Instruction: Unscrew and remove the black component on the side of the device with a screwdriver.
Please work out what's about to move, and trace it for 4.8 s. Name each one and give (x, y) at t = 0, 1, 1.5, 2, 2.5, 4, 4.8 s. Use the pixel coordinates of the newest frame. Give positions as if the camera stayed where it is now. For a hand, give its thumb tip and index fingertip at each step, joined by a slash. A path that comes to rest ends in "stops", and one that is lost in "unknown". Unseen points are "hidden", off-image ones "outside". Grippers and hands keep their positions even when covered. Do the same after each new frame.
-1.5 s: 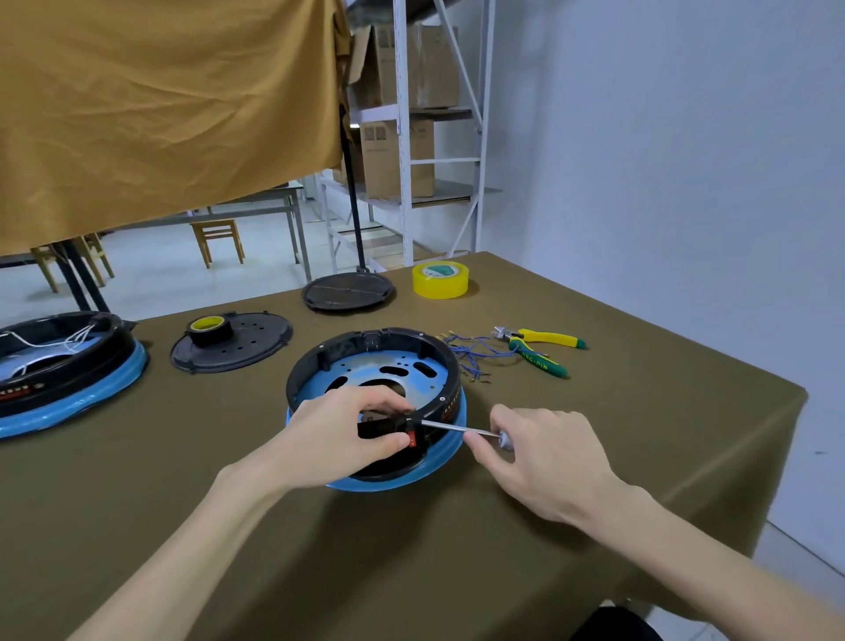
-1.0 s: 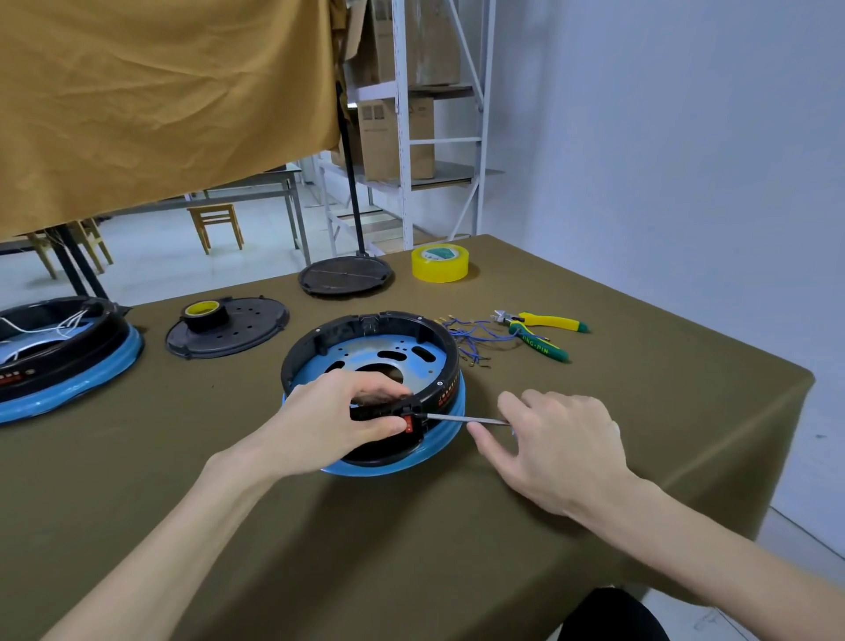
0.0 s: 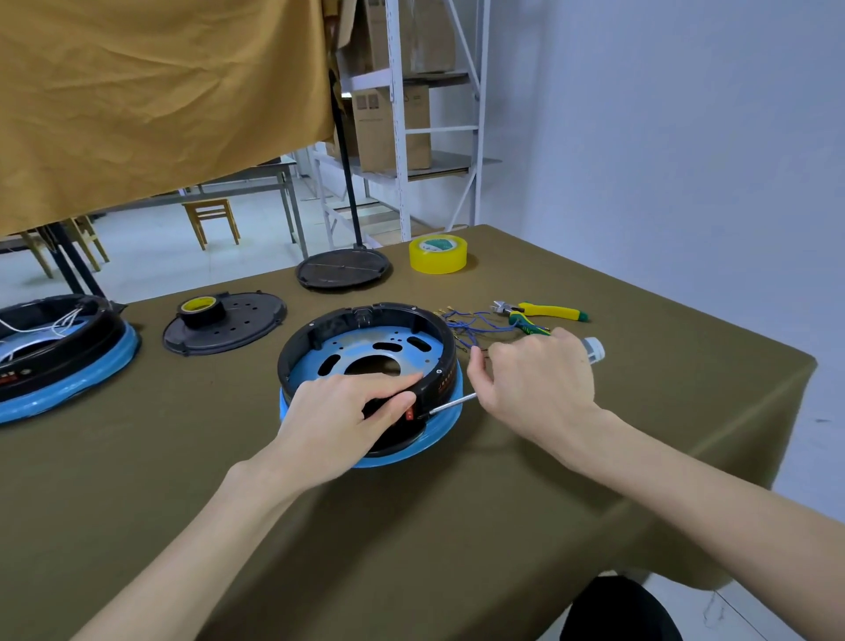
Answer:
gray and white screwdriver: (512, 381) (507, 376) (517, 400) (502, 377) (515, 396) (502, 391) (502, 395)
left hand: (410, 389)/(432, 363) (405, 390)/(426, 368) (407, 397)/(415, 372) (394, 392)/(413, 372) (397, 392)/(413, 370) (407, 404)/(415, 371) (409, 409)/(435, 375)
right hand: (486, 349)/(520, 384) (475, 341)/(512, 380) (470, 362)/(523, 401) (479, 362)/(496, 374) (486, 392)/(500, 390) (460, 382)/(482, 382) (446, 403)/(502, 387)

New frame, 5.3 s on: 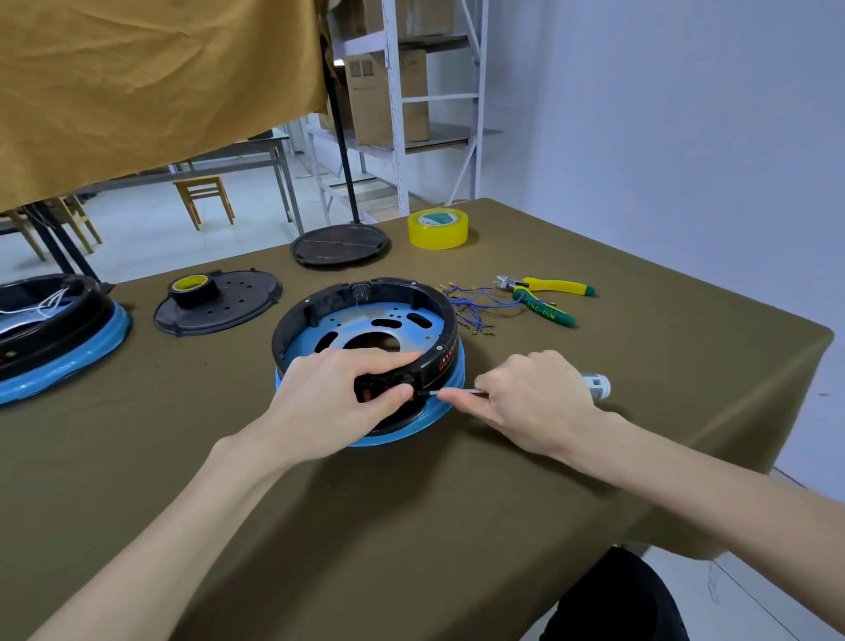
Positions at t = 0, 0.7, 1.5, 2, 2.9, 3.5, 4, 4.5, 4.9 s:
gray and white screwdriver: (512, 390) (512, 358) (531, 415) (527, 415) (515, 375) (507, 388) (542, 358) (557, 363) (557, 363)
black switch with red rocker: (406, 395) (406, 395) (406, 395) (406, 395) (406, 395) (406, 395) (406, 395) (399, 375) (463, 337)
round black and blue device: (368, 359) (367, 361) (366, 360) (366, 360) (365, 361) (365, 361) (358, 361) (344, 360) (345, 361)
left hand: (408, 386)/(435, 349) (409, 375)/(433, 345) (404, 368)/(414, 356) (401, 356)/(406, 363) (397, 354)/(402, 366) (395, 360)/(395, 375) (394, 350)/(397, 364) (380, 354)/(399, 356) (383, 359)/(393, 367)
right hand: (444, 391)/(515, 407) (440, 380)/(511, 373) (434, 385)/(508, 419) (431, 387)/(500, 413) (434, 380)/(506, 379) (443, 390)/(502, 393) (498, 341)/(499, 328) (397, 374)/(429, 370) (463, 327)/(489, 354)

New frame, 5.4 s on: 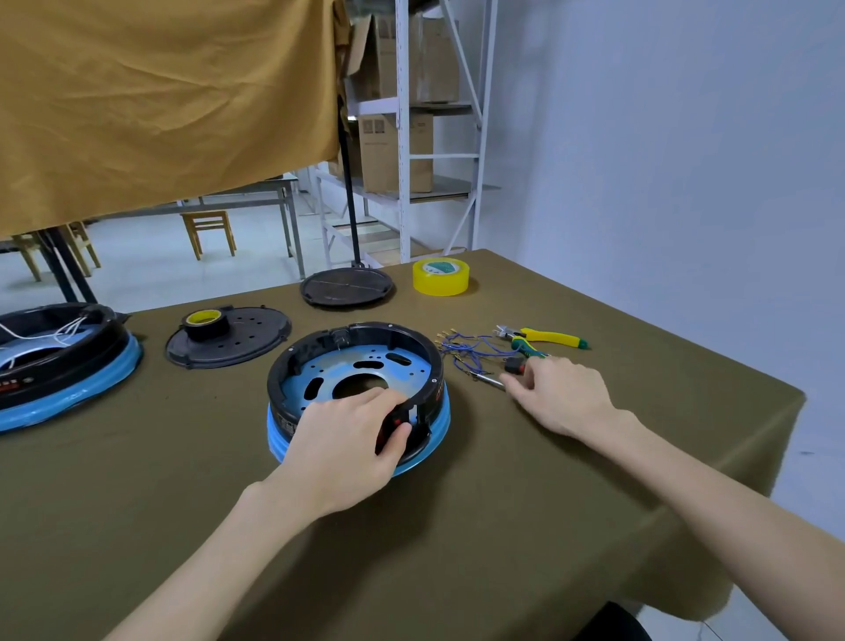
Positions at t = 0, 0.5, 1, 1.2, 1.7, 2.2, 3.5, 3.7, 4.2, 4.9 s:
gray and white screwdriver: (535, 394) (497, 423) (517, 451) (513, 450) (502, 444) (503, 431) (493, 436) (495, 434) (479, 394) (491, 400)
left hand: (407, 418)/(408, 405) (391, 430)/(384, 404) (381, 423)/(384, 398) (385, 424)/(390, 397) (387, 430)/(391, 396) (384, 427)/(392, 394) (391, 423)/(394, 398) (390, 421)/(395, 398) (389, 415)/(395, 390) (390, 410)/(393, 384)
right hand: (505, 372)/(530, 382) (483, 415)/(480, 415) (462, 426)/(440, 410) (442, 415)/(444, 427) (429, 407)/(457, 434) (427, 400)/(465, 428) (440, 392)/(463, 432) (439, 391)/(462, 430) (436, 368)/(432, 356) (447, 372)/(446, 371)

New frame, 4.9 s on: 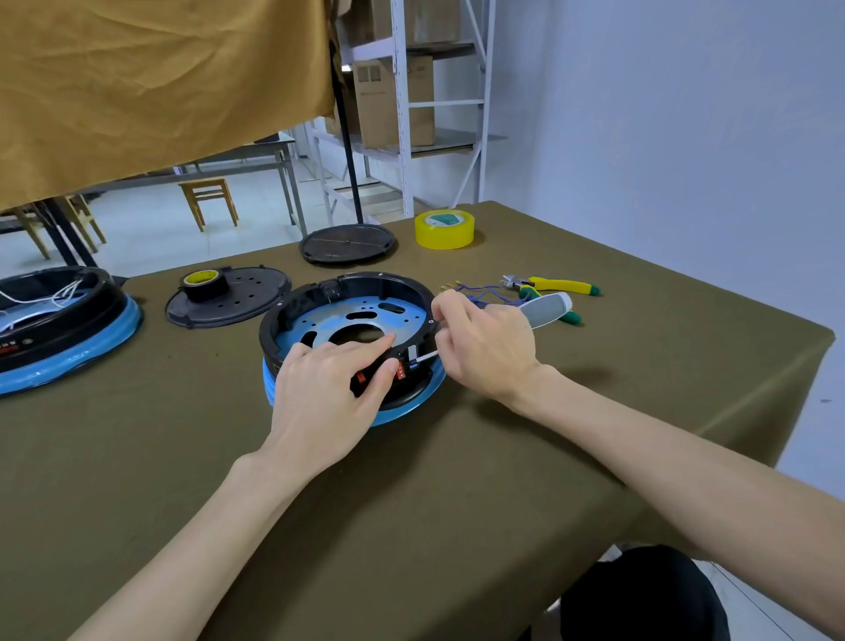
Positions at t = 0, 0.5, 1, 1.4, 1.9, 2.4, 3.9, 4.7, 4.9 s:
gray and white screwdriver: (494, 330) (487, 318) (463, 321) (510, 354) (506, 371) (495, 358) (496, 354) (465, 327) (457, 326)
left hand: (391, 356)/(393, 331) (392, 356)/(395, 334) (392, 355)/(394, 333) (390, 361)/(390, 334) (387, 369)/(390, 339) (382, 372)/(392, 344) (382, 357)/(384, 343) stops
right hand: (450, 317)/(449, 317) (432, 311)/(431, 299) (423, 311)/(418, 300) (451, 328)/(494, 371) (472, 368)/(457, 358) (448, 361)/(467, 367) (454, 315)/(481, 353) (429, 310)/(447, 326) (416, 307)/(442, 321)

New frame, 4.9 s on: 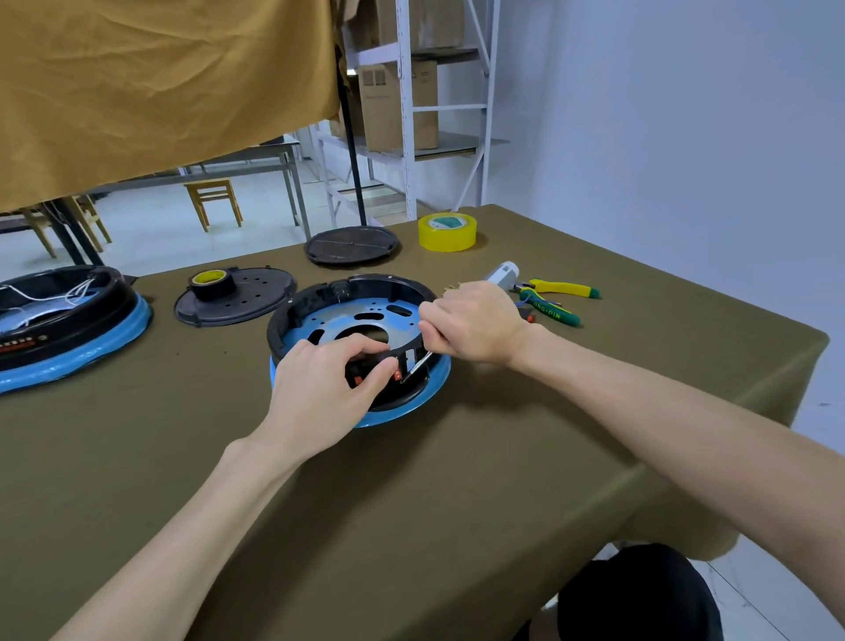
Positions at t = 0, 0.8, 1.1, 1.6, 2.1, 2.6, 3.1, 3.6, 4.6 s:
gray and white screwdriver: (459, 326) (502, 366) (490, 369) (453, 370) (479, 365) (485, 386) (487, 334) (473, 337) (456, 310)
left hand: (391, 355)/(390, 346) (387, 354)/(390, 345) (398, 366)/(403, 340) (390, 371)/(396, 366) (397, 370)/(398, 339) (362, 367)/(377, 347) (381, 359)/(383, 343) (379, 357)/(383, 345) (371, 355)/(386, 348)
right hand: (420, 308)/(444, 321) (446, 342)/(491, 374) (430, 365)/(457, 369) (407, 362)/(430, 375) (416, 358)/(456, 360) (455, 379)/(450, 382) (417, 355)/(493, 353) (416, 368)/(482, 341) (404, 358)/(466, 309)

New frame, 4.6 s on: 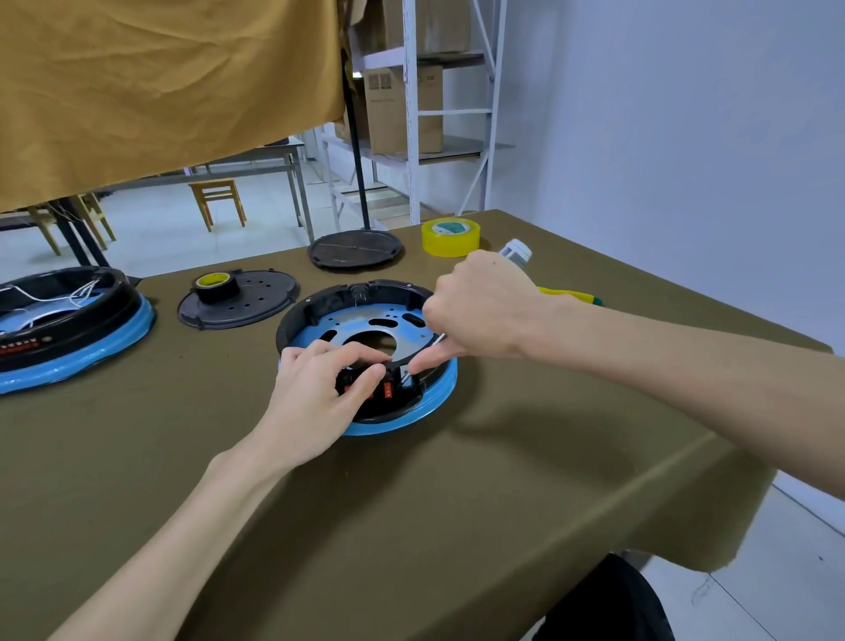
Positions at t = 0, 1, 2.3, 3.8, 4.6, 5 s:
gray and white screwdriver: (459, 319) (502, 365) (522, 373) (489, 344) (473, 313) (467, 304)
black switch with red rocker: (388, 389) (388, 389) (526, 324) hidden hidden hidden
left hand: (374, 362)/(389, 356) (379, 364)/(393, 350) (378, 378)/(394, 354) (377, 393)/(381, 363) stops
right hand: (407, 366)/(469, 318) (469, 369)/(507, 369) (530, 338)/(539, 337) (415, 370)/(481, 364) (399, 365)/(471, 336) (398, 361)/(468, 324)

